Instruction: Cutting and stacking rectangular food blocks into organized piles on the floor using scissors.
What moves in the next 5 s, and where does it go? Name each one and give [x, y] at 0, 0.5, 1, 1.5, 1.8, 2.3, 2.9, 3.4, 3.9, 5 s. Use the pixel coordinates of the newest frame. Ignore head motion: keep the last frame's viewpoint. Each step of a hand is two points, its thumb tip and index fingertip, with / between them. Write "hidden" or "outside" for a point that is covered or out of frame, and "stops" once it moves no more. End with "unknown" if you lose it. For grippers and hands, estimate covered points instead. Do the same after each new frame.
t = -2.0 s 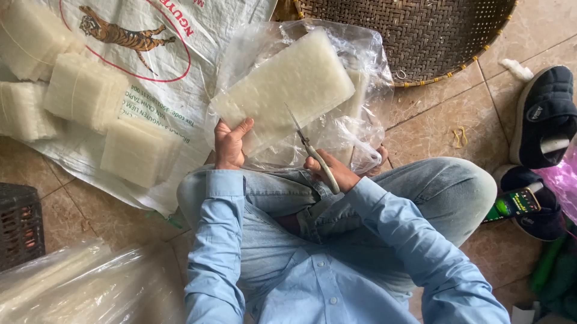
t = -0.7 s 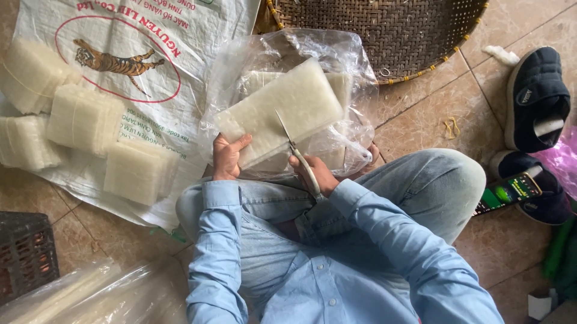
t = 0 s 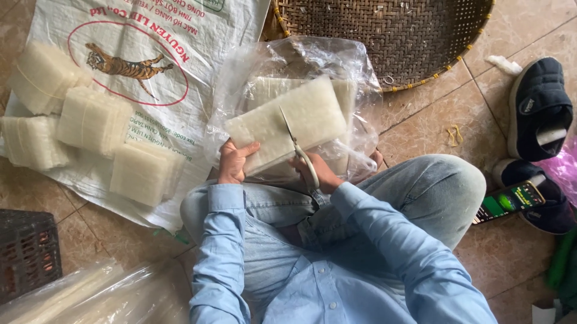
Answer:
metal scissors: [299, 151] [298, 149] [295, 144] [290, 133] [289, 130] [287, 131] [285, 133] [285, 132] [380, 34] [389, 55]
narrow rectangular rice paper stack: [285, 125] [284, 125] [282, 123] [284, 126] [284, 128] [282, 129] [281, 127] [279, 128] [300, 116] [294, 120]
left hand: [260, 143]/[250, 135] [259, 142]/[249, 136] [256, 142]/[247, 135] [256, 145]/[247, 138] [255, 145]/[247, 138] [254, 144]/[245, 136] [251, 143]/[243, 136] [245, 139]/[237, 133] [303, 124]/[286, 121] [295, 122]/[279, 122]
right hand: [291, 162]/[297, 172] [294, 165]/[298, 173] [291, 155]/[294, 167] [287, 126]/[291, 153] [283, 125]/[296, 161] [282, 126]/[292, 163] [280, 129]/[290, 164] [283, 129]/[290, 155] [375, 63]/[388, 66] [314, 133]/[323, 117]

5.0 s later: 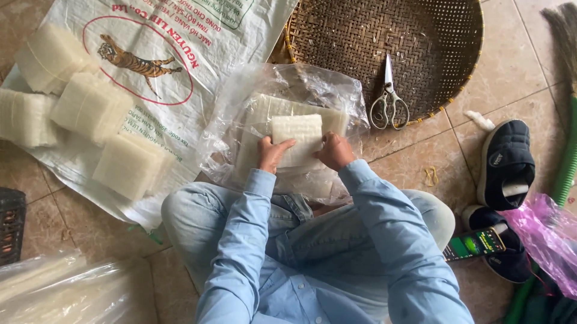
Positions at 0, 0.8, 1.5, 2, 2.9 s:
narrow rectangular rice paper stack: [297, 140] [170, 156] [112, 177] [122, 170] [161, 225]
thick square rice paper stack: [132, 166] [132, 166] [132, 166] [140, 173] [179, 221]
left hand: [298, 142]/[281, 140] [170, 160]/[156, 159] [101, 177]/[93, 195] [122, 169]/[114, 183] [156, 234]/[125, 219]
right hand: [313, 155]/[323, 142] [194, 164]/[195, 129] [123, 160]/[138, 141] [123, 170]/[154, 157] [151, 231]/[181, 197]

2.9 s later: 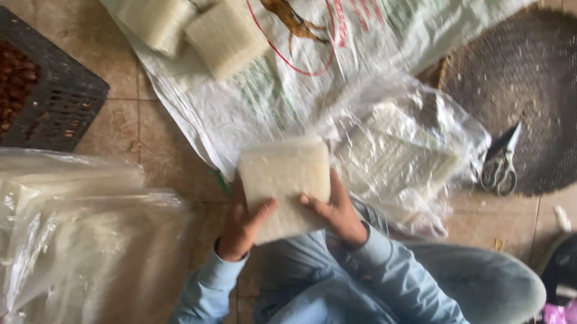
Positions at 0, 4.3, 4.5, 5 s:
thick square rice paper stack: [285, 189] [308, 255] [309, 254] [300, 259]
left hand: [282, 196]/[244, 165] outside/[262, 290] [254, 321]/[275, 287] [315, 285]/[326, 252]
right hand: [289, 193]/[307, 169] [387, 273]/[382, 261] [388, 273]/[384, 257] [430, 283]/[415, 250]

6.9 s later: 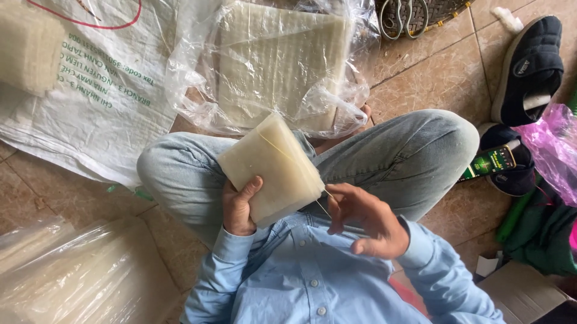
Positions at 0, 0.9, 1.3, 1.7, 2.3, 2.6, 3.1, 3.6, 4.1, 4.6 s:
thick square rice paper stack: [270, 169] [275, 171] [285, 173] [269, 163] [246, 158] [255, 179] [308, 208] [295, 221] [291, 217] [282, 214]
yellow rubber band: [290, 160] [291, 164] [277, 165] [264, 166] [247, 168] [239, 194] [283, 231] [281, 247] [279, 239] hidden
left hand: [260, 177]/[247, 171] [285, 192]/[255, 167] [311, 199]/[270, 178] [292, 179]/[251, 159] [253, 166]/[224, 167] [261, 197]/[236, 190] [195, 245]/[217, 208] [256, 242]/[245, 199] [257, 232]/[248, 206] [282, 241]/[264, 216]
right hand: [352, 252]/[327, 188] [311, 236]/[305, 189] [315, 209]/[304, 157] [284, 208]/[288, 168] [307, 205]/[313, 168] [286, 194]/[285, 161] [328, 216]/[319, 180] [316, 233]/[310, 190] [309, 235]/[308, 187] [300, 238]/[307, 186]

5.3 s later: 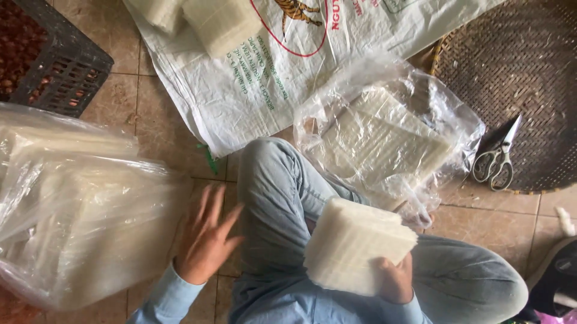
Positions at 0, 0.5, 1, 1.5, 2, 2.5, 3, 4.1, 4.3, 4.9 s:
thick square rice paper stack: [358, 248] [340, 195] outside outside outside stops
large rice paper stack: [383, 147] [383, 147] [383, 147] [383, 147] [383, 147] [383, 147] [382, 151] [394, 153] [397, 151] [401, 160]
clear plastic bag: [388, 140] [388, 140] [388, 140] [388, 140] [386, 130] [403, 144] [386, 131] [392, 137] [395, 135] [407, 155]
left hand: [242, 245]/[241, 204] [316, 202]/[320, 172] outside outside [321, 149]/[337, 129] [345, 174]/[346, 174] [348, 145]/[327, 137] [349, 139]/[334, 132] [342, 139]/[337, 135] [330, 134]/[326, 135]
right hand: [367, 261]/[364, 223] [373, 200]/[368, 177] [373, 155]/[375, 141] [371, 163]/[381, 148] [383, 202]/[394, 186] [436, 196]/[440, 197] [392, 184]/[410, 190] [430, 181]/[431, 184] [441, 178]/[440, 179] [437, 202]/[472, 171]

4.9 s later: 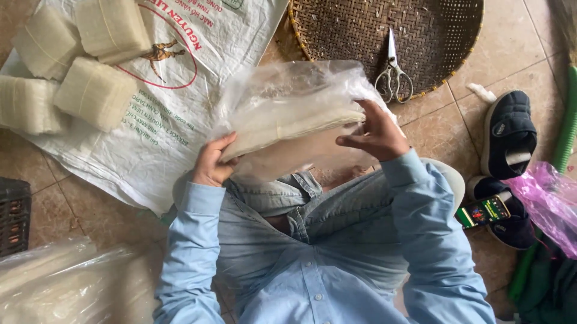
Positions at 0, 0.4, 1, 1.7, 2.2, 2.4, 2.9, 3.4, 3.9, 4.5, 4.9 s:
large rice paper stack: [293, 124] [286, 121] [268, 111] [279, 173] [239, 232] [210, 262] [216, 248] [233, 243] [228, 249] [227, 251] [210, 227]
clear plastic bag: [302, 117] [301, 118] [294, 122] [294, 122] [304, 139] [302, 134] [298, 132] stops
left hand: [233, 135]/[232, 137] [232, 131]/[232, 137] [206, 121]/[215, 125] [211, 143]/[222, 140] [218, 232]/[196, 184] [180, 284]/[160, 227] [142, 296]/[118, 245] [195, 281]/[175, 277] [192, 290]/[177, 287] [200, 290]/[181, 281] [181, 252]/[151, 244]
right hand: [339, 141]/[352, 101] [323, 122]/[324, 106] [301, 110]/[307, 106] [318, 198]/[311, 184] [309, 256]/[301, 211] [319, 202]/[326, 175] [294, 245]/[287, 213] [276, 227]/[290, 199] [228, 232]/[223, 225] [246, 189]/[247, 166] [261, 261]/[261, 242]

